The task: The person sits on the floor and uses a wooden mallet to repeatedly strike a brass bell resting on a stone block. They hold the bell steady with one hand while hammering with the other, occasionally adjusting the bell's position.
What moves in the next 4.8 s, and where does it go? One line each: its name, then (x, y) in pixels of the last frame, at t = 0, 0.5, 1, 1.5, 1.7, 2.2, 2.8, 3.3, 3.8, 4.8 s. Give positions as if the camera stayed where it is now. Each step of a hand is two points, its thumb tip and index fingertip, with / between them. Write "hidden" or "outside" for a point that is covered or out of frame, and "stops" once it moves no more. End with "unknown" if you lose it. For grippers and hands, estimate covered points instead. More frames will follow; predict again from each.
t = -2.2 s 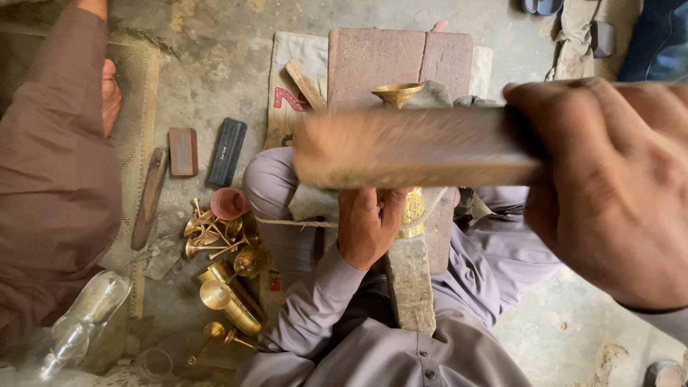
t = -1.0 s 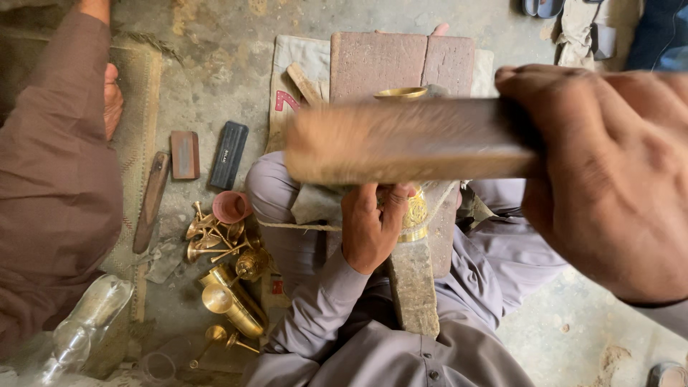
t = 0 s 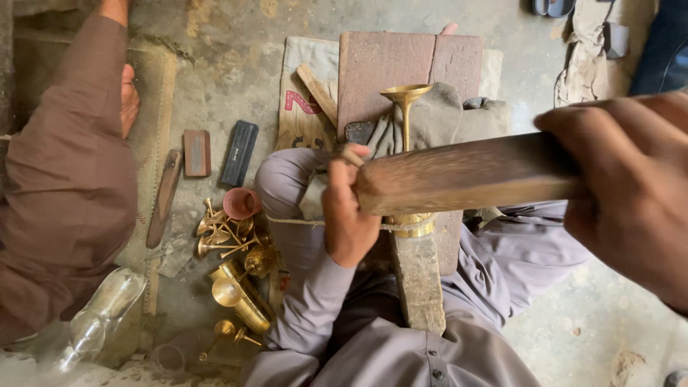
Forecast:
wooden mallet stick: (492, 172) (611, 148) (599, 96) (542, 114) (558, 95) (535, 116) (568, 79) (557, 105) (541, 122) (579, 79)
small metal chisel: (353, 158) (403, 143) (436, 146) (438, 147) (437, 145) (437, 149) (436, 153) (436, 155) (435, 155) (433, 160)
left hand: (388, 171)/(368, 159) (423, 169)/(410, 143) (444, 170)/(434, 148) (445, 172)/(430, 151) (443, 170)/(426, 151) (441, 175)/(431, 149) (443, 179)/(428, 156) (441, 180)/(431, 160) (438, 182)/(429, 155) (436, 186)/(420, 167)
right hand: (593, 171)/(556, 117) (639, 194)/(642, 146) (599, 142)/(617, 92) (598, 136)/(571, 96) (599, 129)/(585, 86) (597, 131)/(573, 100) (584, 137)/(598, 92) (601, 145)/(586, 101) (593, 137)/(579, 99) (596, 146)/(606, 97)

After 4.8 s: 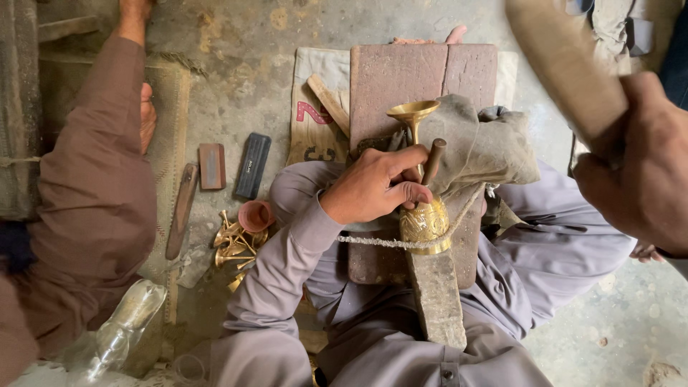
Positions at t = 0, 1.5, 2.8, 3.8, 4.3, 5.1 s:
wooden mallet stick: (578, 84) (499, 299) (513, 357) (585, 287) (604, 123) (563, 120)
small metal chisel: (431, 169) (386, 250) (397, 244) (433, 182) (448, 157) (447, 156)
left hand: (434, 195)/(419, 176) (400, 264)/(381, 266) (408, 254)/(394, 241) (452, 202)/(435, 184) (456, 179)/(438, 156) (453, 177)/(432, 160)
right hand: (601, 152)/(610, 101) (498, 314)/(520, 289) (490, 242)/(504, 221) (558, 289)/(595, 268) (591, 170)/(608, 120) (612, 137)/(585, 105)

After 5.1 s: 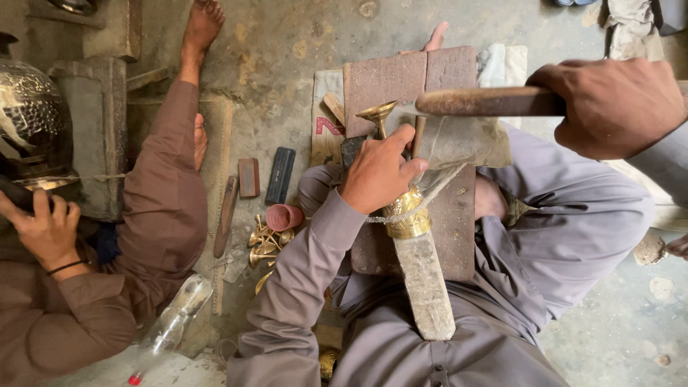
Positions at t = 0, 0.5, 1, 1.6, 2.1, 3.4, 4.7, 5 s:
wooden mallet stick: (511, 102) (505, 102) (509, 93) (497, 115) (497, 104) (464, 113) (473, 123) (492, 91)
small metal chisel: (416, 145) (412, 145) (412, 146) (412, 149) (412, 149) (415, 154) stops
left hand: (424, 164)/(403, 150) (423, 166)/(402, 153) (422, 168)/(401, 154) (421, 174)/(401, 154) (422, 171)/(401, 152) (424, 176)/(411, 145) (422, 184)/(402, 157) (415, 183)/(404, 163)
right hand: (579, 117)/(552, 89) (574, 121)/(552, 90) (576, 128)/(559, 94) (580, 134)/(552, 90) (576, 123)/(552, 86) (560, 134)/(533, 88) (588, 145)/(558, 99) (597, 132)/(580, 84)

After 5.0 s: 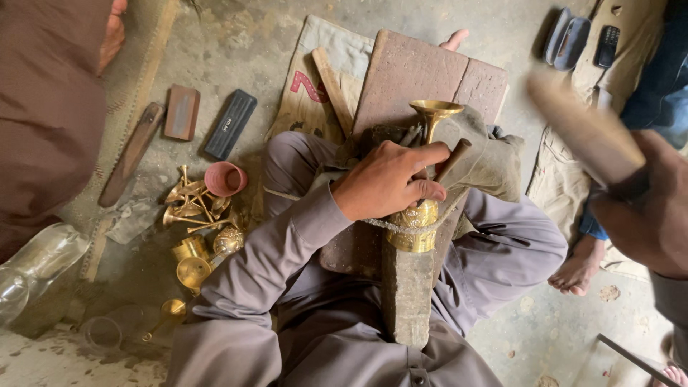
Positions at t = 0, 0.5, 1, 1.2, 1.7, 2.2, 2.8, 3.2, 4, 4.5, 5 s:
wooden mallet stick: (597, 142) (616, 126) (595, 136) (617, 120) (612, 120) (644, 149) (477, 291) (448, 312) (448, 312) (448, 312) (520, 284)
small metal chisel: (448, 166) (443, 169) (440, 176) (442, 169) (443, 173) (442, 177) hidden hidden (401, 231) (386, 213) (463, 152)
engraved brass bell-shaped goblet: (416, 213) (416, 213) (416, 213) (416, 213) (416, 213) (416, 213) (416, 213) (416, 213) (436, 218) (441, 212) (441, 212)
left hand: (447, 195)/(434, 168) (446, 193)/(430, 170) (442, 200)/(427, 176) (440, 198)/(427, 173) (441, 199)/(424, 177) (440, 199)/(436, 169) outside outside (409, 230)/(400, 218) (400, 225)/(390, 201) (481, 174)/(455, 150)
right hand: (610, 195)/(615, 149) (601, 194)/(606, 145) (599, 194)/(614, 145) (600, 188)/(613, 134) (601, 191)/(614, 133) (587, 208)/(611, 158) (458, 301)/(481, 288) (461, 283)/(478, 264) (438, 238)/(446, 205) (463, 267)/(470, 263) (517, 315)/(517, 295)

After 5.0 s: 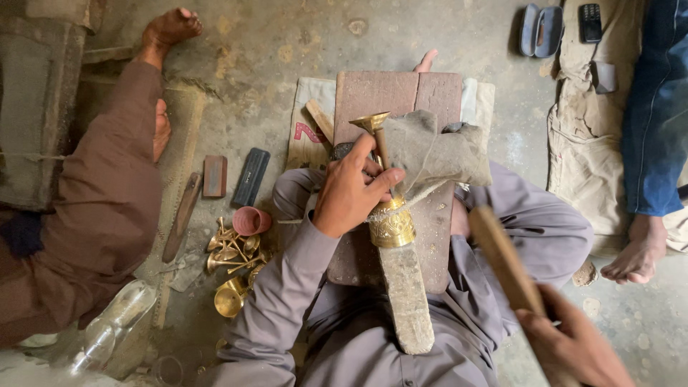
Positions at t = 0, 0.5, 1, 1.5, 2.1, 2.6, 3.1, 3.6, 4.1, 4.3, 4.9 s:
wooden mallet stick: (518, 282) (524, 89) (503, 84) (503, 97) (508, 106) (493, 127) (503, 122) (502, 115) (516, 92) (514, 97) (504, 121)
small metal chisel: (384, 157) (404, 153) (408, 150) (408, 152) (410, 156) (410, 158) (411, 160) stops
left hand: (401, 172)/(380, 158) (418, 171)/(400, 154) (418, 174)/(401, 159) (418, 175)/(401, 156) (420, 177)/(407, 153) (419, 179)/(405, 157) (420, 184)/(409, 158) (417, 184)/(408, 151) (417, 185)/(407, 155) (419, 184)/(409, 153) (415, 186)/(406, 160)
right hand: (526, 317)/(530, 298) (529, 145)/(540, 102) (540, 124)/(527, 80) (542, 134)/(528, 90) (556, 147)/(530, 111) (552, 145)/(530, 106) (559, 147)/(535, 106) (547, 147)/(530, 111) (555, 146)/(541, 104) (549, 148)/(536, 104) (556, 153)/(535, 113)

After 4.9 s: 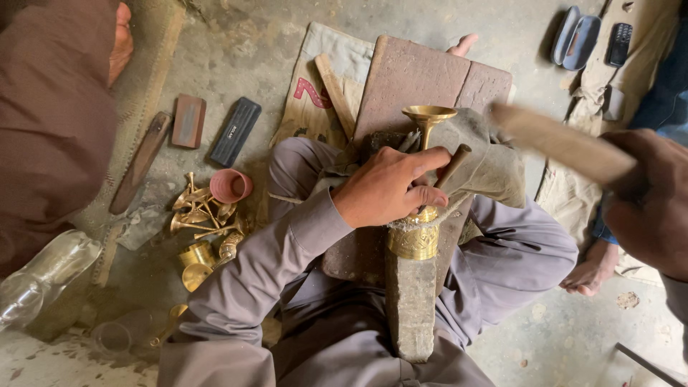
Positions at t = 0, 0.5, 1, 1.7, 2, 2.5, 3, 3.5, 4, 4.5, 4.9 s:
wooden mallet stick: (578, 153) (611, 130) (567, 164) (566, 168) (600, 155) (620, 140) (628, 122) (630, 133) (627, 133) (617, 120) (613, 152)
small metal chisel: (449, 171) (451, 174) (449, 175) (446, 177) (444, 176) (440, 177) (440, 183) (432, 182) (432, 181) (432, 182) (419, 187)
left hand: (449, 198)/(443, 164) (451, 205)/(443, 170) (446, 202)/(439, 175) (442, 199)/(433, 178) (440, 201)/(436, 178) (440, 205)/(433, 176) (437, 209)/(434, 178) (431, 208)/(427, 182) (433, 209)/(427, 181) (431, 209)/(421, 184) (419, 212)/(412, 189)
right hand: (605, 194)/(598, 144) (608, 195)/(609, 145) (614, 196)/(605, 149) (620, 198)/(615, 168) (622, 199)/(617, 187) (620, 187)/(608, 164) (607, 198)/(607, 175) (597, 199)/(606, 176) (585, 204)/(603, 183) (574, 205)/(602, 184) (569, 221)/(605, 202)

